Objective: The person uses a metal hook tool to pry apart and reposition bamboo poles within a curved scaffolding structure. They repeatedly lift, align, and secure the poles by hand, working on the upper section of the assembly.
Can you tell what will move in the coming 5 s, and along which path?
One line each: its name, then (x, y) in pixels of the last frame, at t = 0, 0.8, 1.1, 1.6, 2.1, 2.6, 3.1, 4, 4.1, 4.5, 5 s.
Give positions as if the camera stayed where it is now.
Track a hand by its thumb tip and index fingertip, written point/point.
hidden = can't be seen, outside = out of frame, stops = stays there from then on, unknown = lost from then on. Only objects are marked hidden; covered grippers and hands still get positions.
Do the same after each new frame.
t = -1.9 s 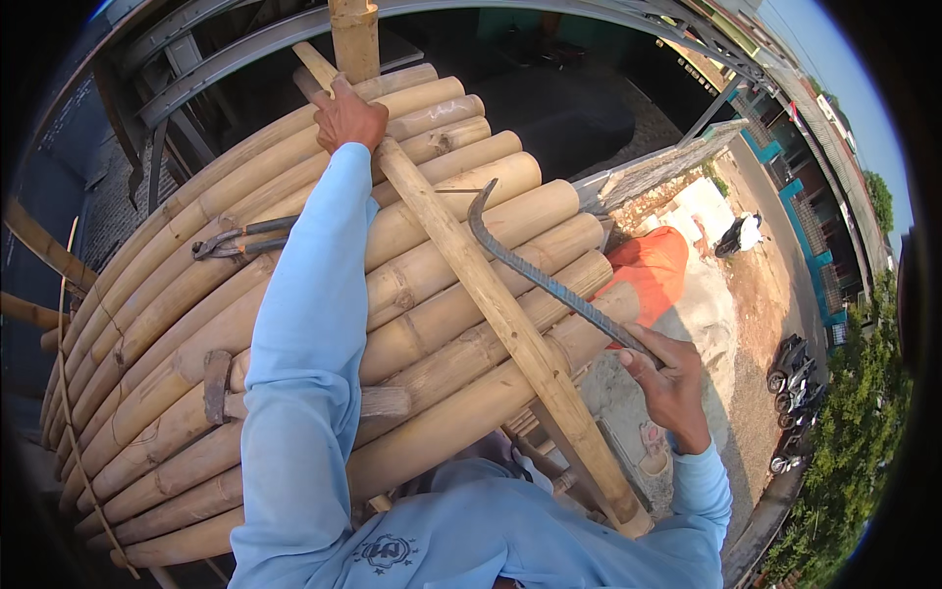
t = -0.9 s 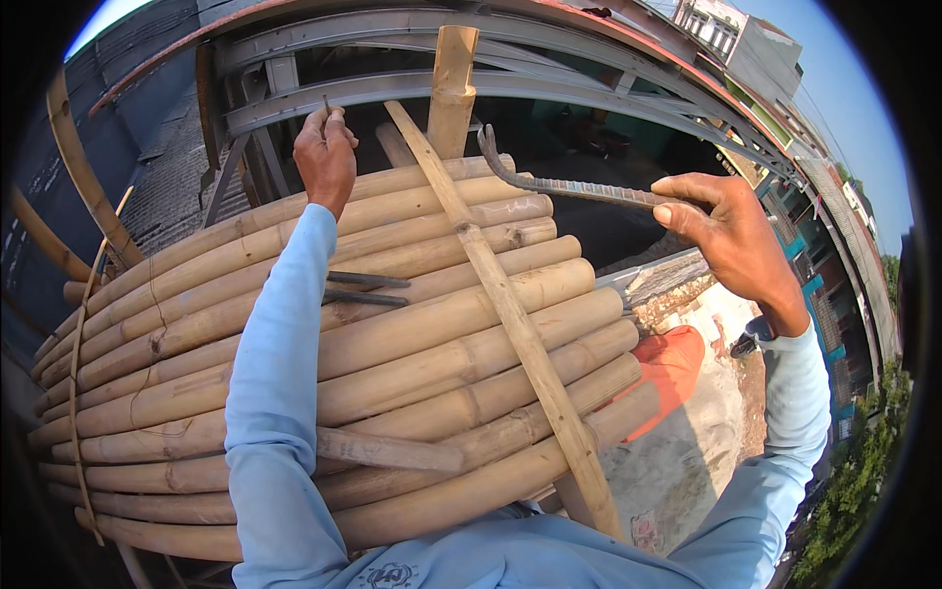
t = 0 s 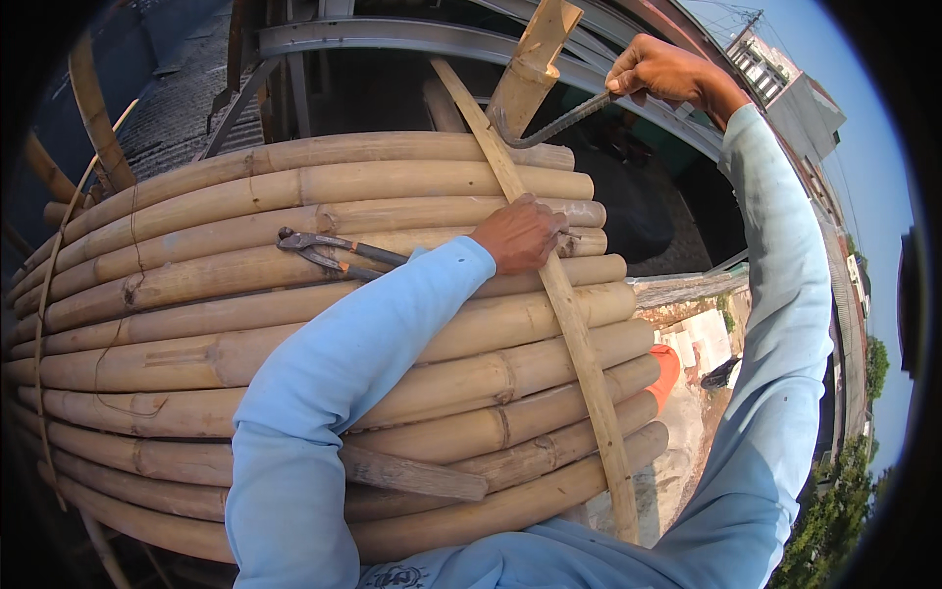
hooked metal crowbar: (571, 116) (535, 107) (544, 102) (542, 143) (548, 168) (540, 184) (579, 183) (702, 448) (702, 461) (740, 443) (818, 406)
split bamboo slat: (559, 292) (542, 277) (547, 279) (549, 306) (540, 281) (537, 288) (538, 279) (637, 464) (637, 464) (603, 417) (560, 318)
rusty nails: (568, 234) (559, 236) (567, 241) (551, 241) (450, 90) (473, 111) (451, 104) (660, 231) (639, 275) (623, 310) (688, 344)
left hand: (555, 234)/(552, 229) (546, 242)/(540, 240) (552, 248)/(546, 247) (539, 248)/(538, 242) (458, 97)/(457, 100) (470, 116)/(466, 111) (457, 104)/(453, 105) (641, 255)/(637, 244) (630, 289)/(628, 274) (608, 325)/(603, 315) (645, 358)/(651, 336)
right hand: (614, 82)/(622, 91) (559, 45)/(575, 50) (576, 47)/(591, 55) (592, 114)/(603, 129) (604, 169)/(595, 170) (586, 195)/(590, 192) (630, 210)/(627, 210) (755, 475)/(755, 464) (750, 486)/(753, 475) (784, 500)/(792, 487) (808, 499)/(819, 485)

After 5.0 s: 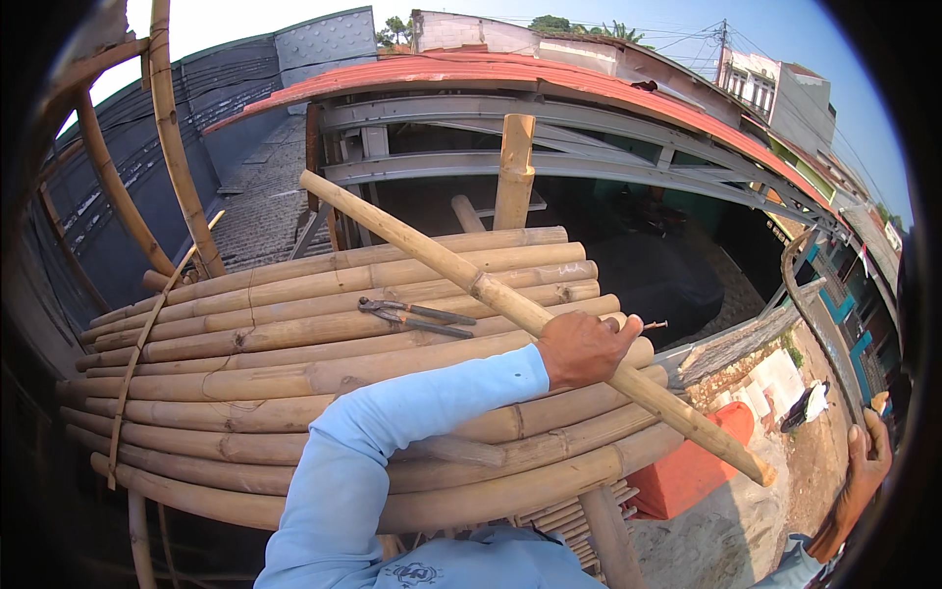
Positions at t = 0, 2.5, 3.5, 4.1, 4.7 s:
hooked metal crowbar: (827, 342) hidden hidden (502, 275) (503, 272)
left hand: (620, 345)/(621, 328) (310, 577)/(291, 573) (305, 549)/(312, 536) (264, 497)/(274, 485) (267, 495)/(275, 483)
right hand: (854, 433)/(865, 417) (530, 44)/(536, 51) unknown

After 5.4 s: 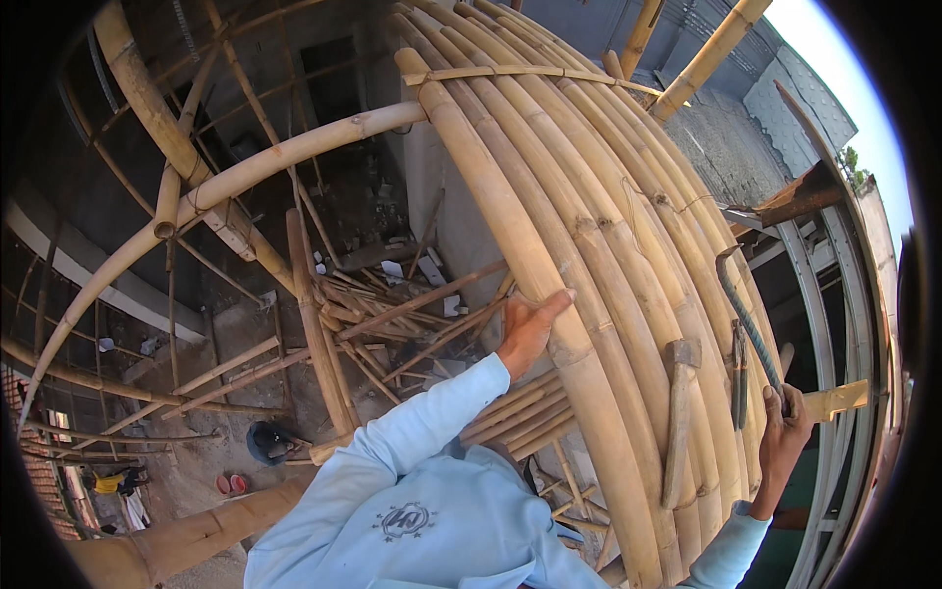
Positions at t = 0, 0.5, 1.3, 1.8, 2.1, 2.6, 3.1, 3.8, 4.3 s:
hooked metal crowbar: (751, 328) (724, 239) (709, 233) (708, 238) (703, 246) (705, 250) stops
left hand: (570, 294)/(562, 287) (575, 294)/(563, 279) (575, 292)/(564, 273) (577, 297)/(551, 282) (549, 296)/(526, 292) (288, 146)/(274, 129) (308, 165)/(289, 144) (298, 169)/(283, 142) (298, 169)/(287, 143)
right hand: (775, 389)/(780, 393) (745, 280)/(751, 288) (709, 274)/(715, 275) (712, 286)/(721, 278) (726, 293)/(741, 301) (498, 147)/(518, 157) (417, 173)/(416, 173) (440, 131)/(429, 131) (432, 129)/(425, 129)

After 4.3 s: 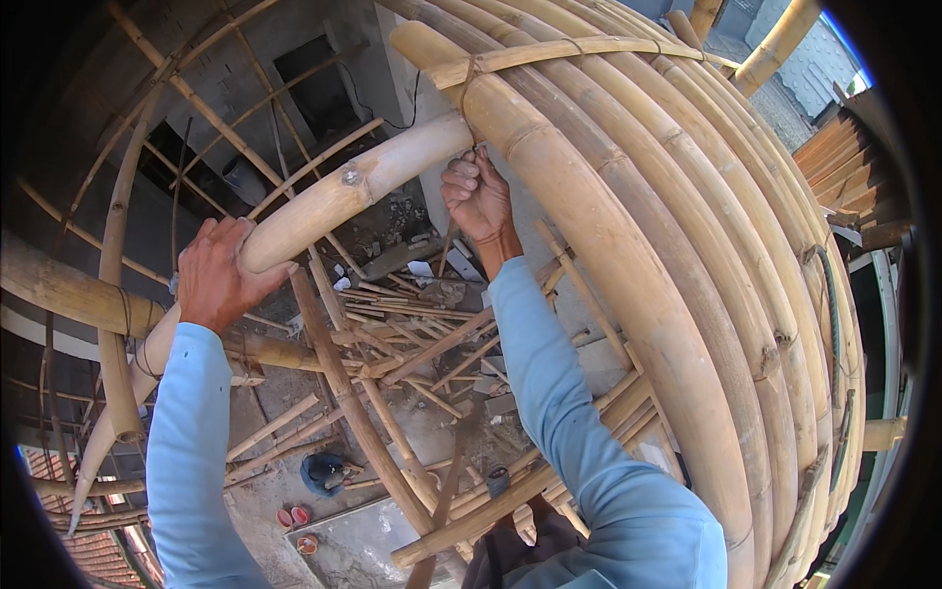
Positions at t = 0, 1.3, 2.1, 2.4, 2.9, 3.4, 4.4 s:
thin tie wire: (467, 103) (466, 141) (461, 122) (462, 125) (472, 136) stops
right hand: (483, 152)/(473, 154) (483, 156)/(489, 147) (486, 153)/(475, 166) (473, 154)/(486, 162) (493, 156)/(467, 165) (495, 151)/(482, 147) (464, 174)/(469, 161)

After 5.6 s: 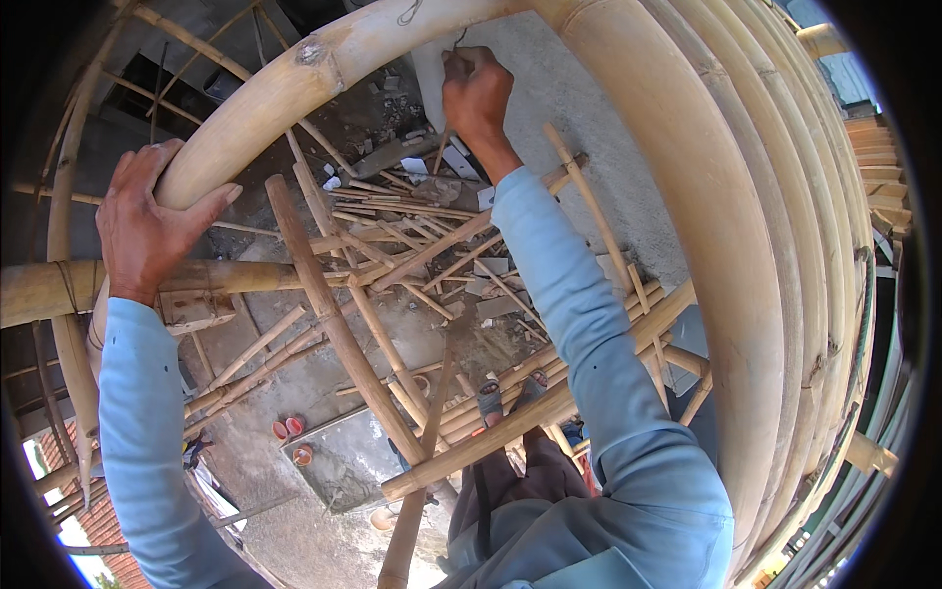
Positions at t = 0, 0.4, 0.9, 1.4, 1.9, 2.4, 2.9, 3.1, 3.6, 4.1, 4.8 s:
thin tie wire: (461, 35) (491, 111) (635, 159) (782, 252) (862, 344) (853, 334) (862, 274) (860, 251) hidden (891, 285) (858, 355)
left hand: (220, 196)/(182, 145) (233, 194)/(189, 143) (222, 193)/(180, 153) (205, 151)/(182, 136) (206, 134)/(186, 125) (195, 113)/(186, 118) (188, 122)/(177, 132) (188, 127)/(177, 136) (182, 128)/(173, 137) (183, 122)/(166, 121) (187, 125)/(176, 130)
right hand: (453, 56)/(460, 57) (483, 177)/(489, 174) (442, 402)/(451, 393) (805, 574)/(793, 564) (860, 416)/(862, 403) (825, 453)/(836, 446) (850, 343)/(853, 341) (855, 350)/(854, 344) unknown

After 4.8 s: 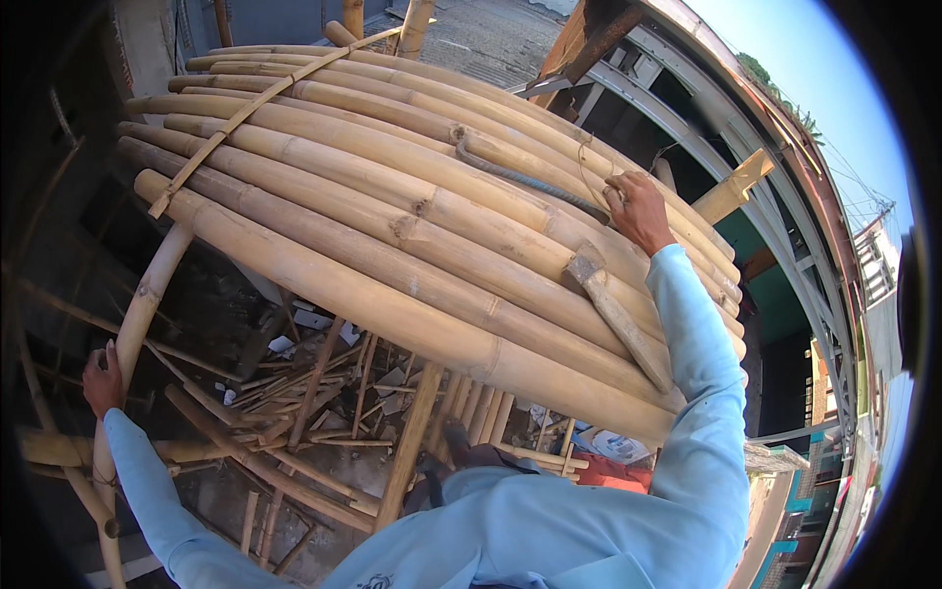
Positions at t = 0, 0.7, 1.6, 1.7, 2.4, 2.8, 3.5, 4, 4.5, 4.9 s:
hooked metal crowbar: (527, 181) (496, 87) (177, 109) (176, 114) (185, 136) (184, 146) (163, 188) (151, 187) (161, 204) (163, 111)
right hand: (600, 197)/(602, 185) (484, 94)/(490, 104) (167, 33)/(179, 65) (172, 30)/(183, 65) (185, 46)/(193, 65) (204, 35)/(197, 63) (211, 137)/(206, 172) (191, 126)/(194, 166) (194, 210)/(203, 221) (212, 95)/(210, 131)

